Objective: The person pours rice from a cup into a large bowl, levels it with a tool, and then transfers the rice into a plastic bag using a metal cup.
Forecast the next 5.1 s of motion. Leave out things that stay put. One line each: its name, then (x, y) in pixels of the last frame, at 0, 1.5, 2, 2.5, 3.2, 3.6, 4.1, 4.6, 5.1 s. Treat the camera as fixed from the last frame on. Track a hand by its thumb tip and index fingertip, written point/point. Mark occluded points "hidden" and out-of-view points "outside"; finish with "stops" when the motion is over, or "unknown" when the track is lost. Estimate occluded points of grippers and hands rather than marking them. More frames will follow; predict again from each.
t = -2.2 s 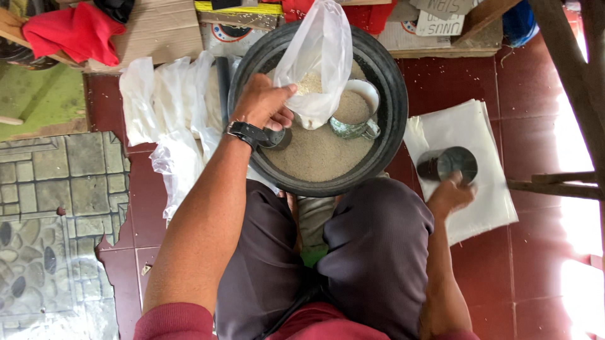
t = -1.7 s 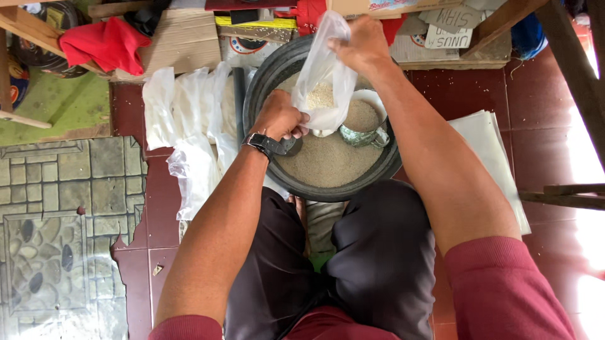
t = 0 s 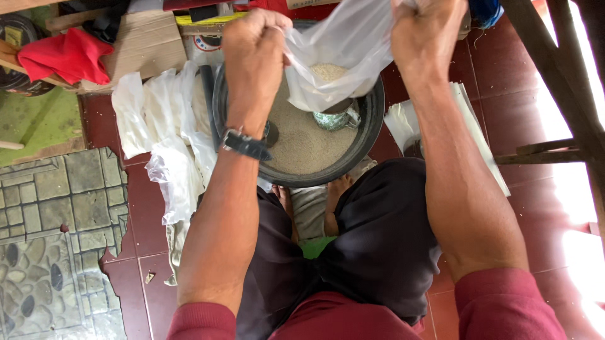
clear plastic bag of rice: (333, 61) (349, 59) (350, 56) (325, 62) (322, 71) (357, 55) (326, 50) (332, 60) (327, 67)
left hand: (272, 32)/(292, 28) (266, 38)/(282, 32) (260, 36)/(290, 24) (240, 23)/(251, 14) (305, 83)/(299, 71) (328, 52)/(328, 63) (282, 66)/(287, 67) (287, 73)/(289, 68) (284, 83)/(286, 83)
right hand: (415, 24)/(430, 30) (443, 13)/outside (382, 93)/(383, 65) (372, 76)/(369, 71) (374, 77)/(369, 77) (394, 69)/(389, 68) (387, 68)/(385, 87) (384, 74)/(384, 93) (374, 82)/(375, 96)

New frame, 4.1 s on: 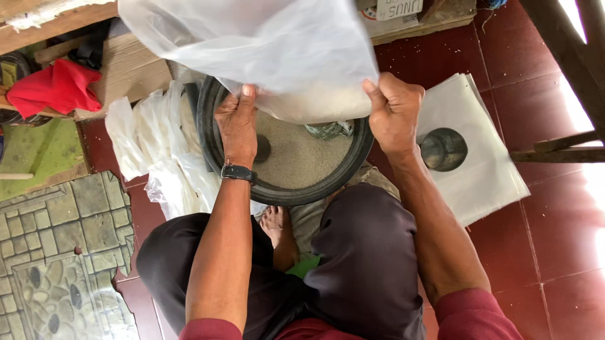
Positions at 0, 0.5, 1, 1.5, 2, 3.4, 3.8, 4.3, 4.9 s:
clear plastic bag of rice: (298, 64) (311, 69) (308, 77) (313, 76) (311, 91) (317, 91) (310, 91) (271, 133) (160, 157)
left hand: (252, 86)/(258, 86) (264, 88)/(266, 82) (263, 98)/(267, 96) (263, 95)/(264, 102) (265, 102)/(270, 110) (319, 121)/(316, 121) (316, 115)/(319, 121) (254, 106)/(252, 124) (37, 208)/(63, 200)
right hand: (369, 77)/(369, 97) (370, 79)/(371, 100) (360, 89)/(362, 104) (369, 84)/(365, 91) (367, 98)/(361, 90) (342, 120)/(345, 113) (350, 108)/(352, 111) (284, 119)/(290, 97) (185, 133)/(205, 156)

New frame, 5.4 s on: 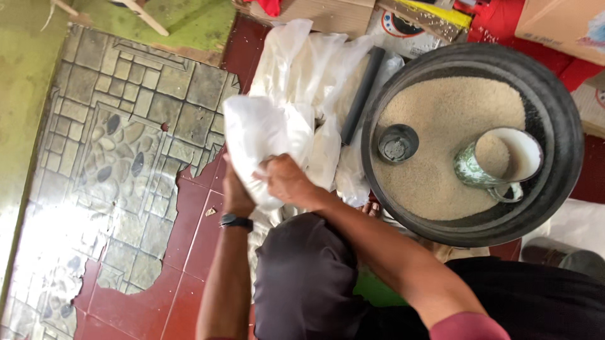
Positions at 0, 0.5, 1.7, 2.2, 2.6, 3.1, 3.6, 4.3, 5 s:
clear plastic bag of rice: (263, 146) (283, 146) (286, 145) (286, 140) stops
green and white patterned enamel mug: (496, 161) (496, 161) (496, 161) (479, 157) (480, 160) (485, 170) (491, 120) (457, 113) (451, 116)
left hand: (225, 144)/(261, 143) (257, 137)/(257, 133) (288, 136)/(270, 118) (459, 140)/(458, 97) (477, 125)/(461, 99) (431, 98)/(419, 89) (378, 111)/(371, 101) (412, 102)/(401, 94) (450, 111)/(434, 112)
right hand: (266, 177)/(265, 176) (280, 159)/(280, 163) outside (492, 177)/(506, 182) (472, 179)/(465, 188) (501, 162)/(496, 171) (477, 110)/(478, 117) (435, 118)/(441, 111) (438, 136)/(445, 141)

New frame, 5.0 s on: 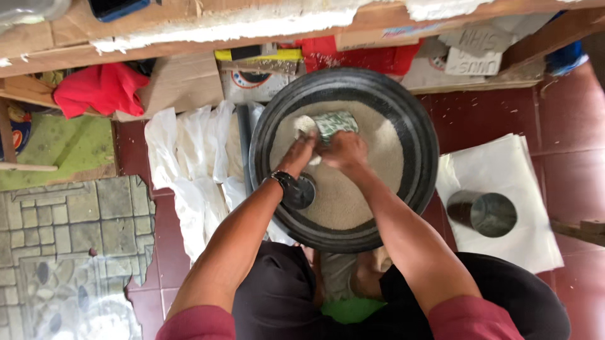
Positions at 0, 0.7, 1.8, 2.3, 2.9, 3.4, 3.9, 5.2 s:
green and white patterned enamel mug: (328, 129) (381, 150) (407, 171) (406, 174) (408, 183) (417, 188) (419, 202) (427, 178)
small dark metal cup: (300, 191) (298, 186) (339, 188) (347, 204) stops
left hand: (319, 131)/(314, 131) (286, 176)/(280, 160) (317, 183)/(316, 184) unknown
right hand: (324, 152)/(334, 153) (400, 159)/(411, 154) (430, 175)/(446, 191) (422, 174)/(446, 189) (426, 173)/(470, 198) (430, 186)/(461, 207) (429, 192)/(494, 222) (421, 174)/(472, 202)

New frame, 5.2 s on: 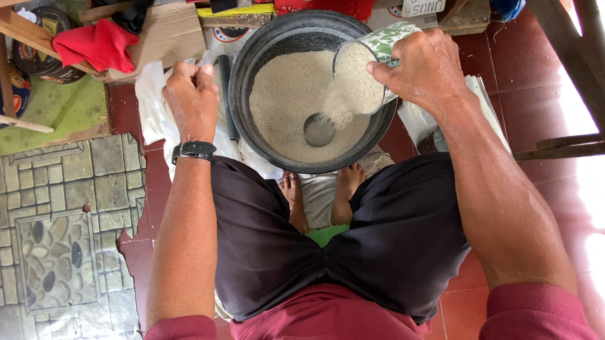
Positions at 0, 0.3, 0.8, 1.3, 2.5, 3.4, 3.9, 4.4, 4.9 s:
green and white patterned enamel mug: (374, 68) (372, 67) (368, 67) (369, 64) (361, 65) (363, 67) (356, 67) (363, 65) (362, 68)
right hand: (369, 66)/(410, 77) (368, 67)/(408, 76) (362, 67)/(395, 73) (363, 64)/(405, 71) (353, 69)/(388, 74) (357, 73)/(392, 73) (350, 74)/(385, 75) (355, 70)/(388, 70) (356, 74)/(393, 74)

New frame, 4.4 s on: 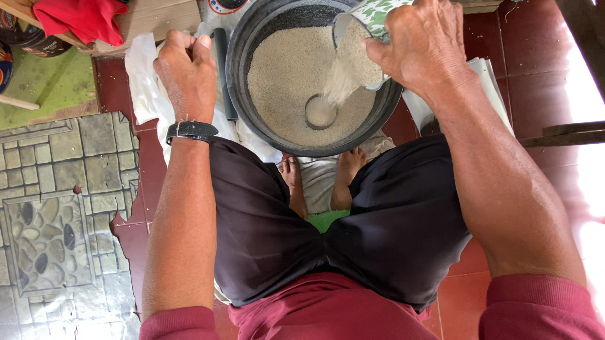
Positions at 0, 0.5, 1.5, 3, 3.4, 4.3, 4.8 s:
green and white patterned enamel mug: (372, 40) (372, 44) (366, 41) (363, 46) (355, 51) (366, 43) (371, 40)
left hand: (204, 38)/(199, 55) (206, 38)/(203, 53) (204, 38)/(201, 53) (207, 36)/(203, 52) (208, 35)/(203, 51) (210, 33)/(206, 49) (216, 30)/(211, 46)
right hand: (364, 45)/(400, 46) (365, 49)/(405, 50) (361, 46)/(401, 46) (361, 52)/(397, 36) (353, 62)/(391, 53) unknown

